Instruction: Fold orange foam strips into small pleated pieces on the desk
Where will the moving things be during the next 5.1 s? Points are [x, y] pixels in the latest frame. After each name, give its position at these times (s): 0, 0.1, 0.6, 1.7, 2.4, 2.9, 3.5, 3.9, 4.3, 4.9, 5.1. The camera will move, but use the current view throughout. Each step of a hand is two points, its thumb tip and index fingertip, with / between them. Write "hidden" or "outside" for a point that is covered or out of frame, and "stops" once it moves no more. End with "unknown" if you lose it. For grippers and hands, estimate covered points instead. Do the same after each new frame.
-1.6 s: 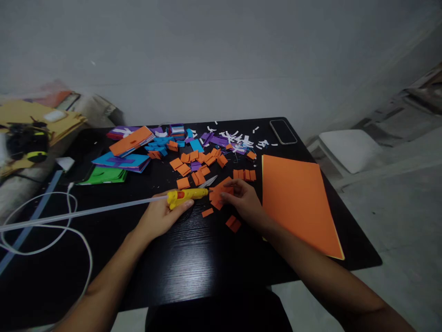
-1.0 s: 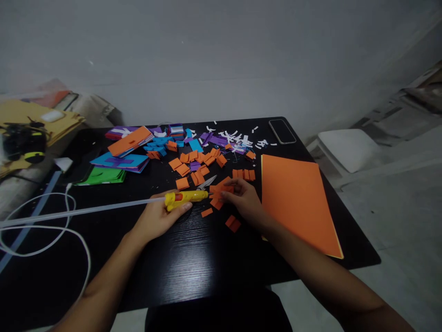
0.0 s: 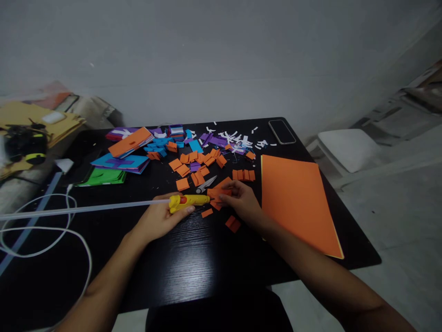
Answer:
yellow hot glue gun: [185, 200] [184, 200] [166, 189] [139, 188] stops
small pleated orange foam piece: [182, 184] [182, 184] hidden [184, 184] [181, 181] [186, 187] [194, 197] [206, 202] stops
left hand: [192, 207]/[190, 208] [191, 206]/[188, 209] [175, 194]/[170, 199] [186, 187]/[185, 185] [179, 179]/[177, 173] [188, 186]/[181, 183] [199, 199]/[191, 193] [209, 204]/[206, 198] [211, 204]/[204, 198] [206, 200]/[201, 197] [207, 206]/[210, 196]

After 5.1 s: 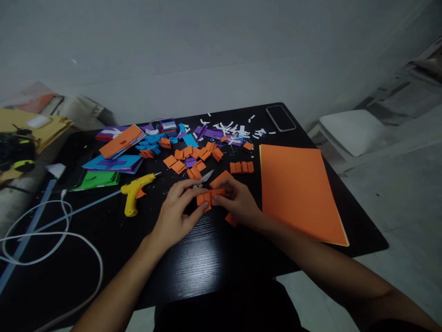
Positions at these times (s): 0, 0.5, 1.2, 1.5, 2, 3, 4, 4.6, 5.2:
left hand: [205, 202]/[207, 191] [205, 208]/[209, 198] [205, 209]/[210, 199] [205, 205]/[202, 187] [204, 200]/[204, 202] [205, 200]/[205, 201] [205, 201]/[205, 202] [206, 201]/[206, 203] [207, 200]/[201, 214]
right hand: [211, 198]/[215, 189] [211, 199]/[214, 190] [208, 206]/[215, 191] [209, 204]/[217, 191] [208, 204]/[213, 196] [209, 202]/[212, 194] [209, 202]/[213, 198] [209, 201]/[213, 199] [207, 203]/[211, 204]

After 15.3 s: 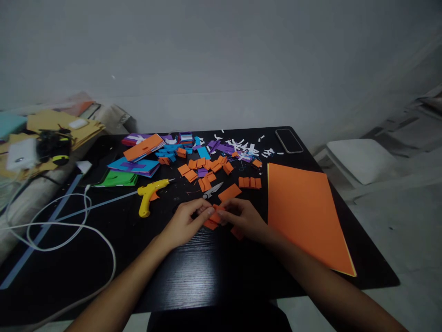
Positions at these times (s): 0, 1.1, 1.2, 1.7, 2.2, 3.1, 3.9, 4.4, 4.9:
yellow hot glue gun: [148, 191] [148, 191] [148, 191] [150, 190] [156, 181] [188, 199] [189, 199] [187, 197] [189, 202]
orange foam strip: [217, 214] [217, 214] [217, 213] [227, 197] [228, 196] [224, 203] [223, 203] [225, 200] [224, 200]
left hand: [214, 209]/[213, 215] [212, 210]/[216, 207] [205, 203]/[208, 203] [158, 192]/[141, 207] [161, 185]/[153, 196] [196, 207]/[196, 207] [196, 207]/[194, 211] [193, 205]/[194, 204] [194, 211]/[197, 205]
right hand: [216, 213]/[218, 213] [215, 218]/[216, 215] [216, 215]/[219, 213] [225, 199]/[229, 199] [227, 198]/[230, 194] [220, 208]/[225, 198] [220, 208]/[224, 198] [222, 206]/[227, 196] [223, 204]/[227, 196]

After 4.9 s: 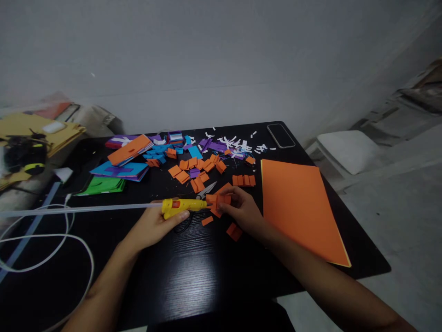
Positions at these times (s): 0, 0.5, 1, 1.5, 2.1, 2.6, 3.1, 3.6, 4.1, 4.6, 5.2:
yellow hot glue gun: [180, 206] [182, 206] [178, 204] [148, 188] [143, 192] stops
small pleated orange foam piece: [182, 176] [182, 176] [182, 176] [182, 176] [182, 176] [184, 174] [194, 198] [200, 204] [206, 211] stops
left hand: [187, 214]/[190, 208] [190, 214]/[196, 206] [186, 211]/[190, 204] [159, 192]/[145, 211] [146, 189]/[134, 195] [185, 182]/[190, 178] [197, 198]/[192, 184] [202, 203]/[197, 196] [207, 209]/[202, 200] [205, 209]/[202, 201] [206, 219]/[210, 208]
right hand: [217, 205]/[221, 196] [216, 206]/[220, 197] [219, 203]/[222, 193] [220, 200]/[223, 192] [220, 201]/[222, 193] [221, 200]/[223, 192] [218, 203]/[221, 195] [218, 204]/[219, 198] [215, 202]/[217, 203] stops

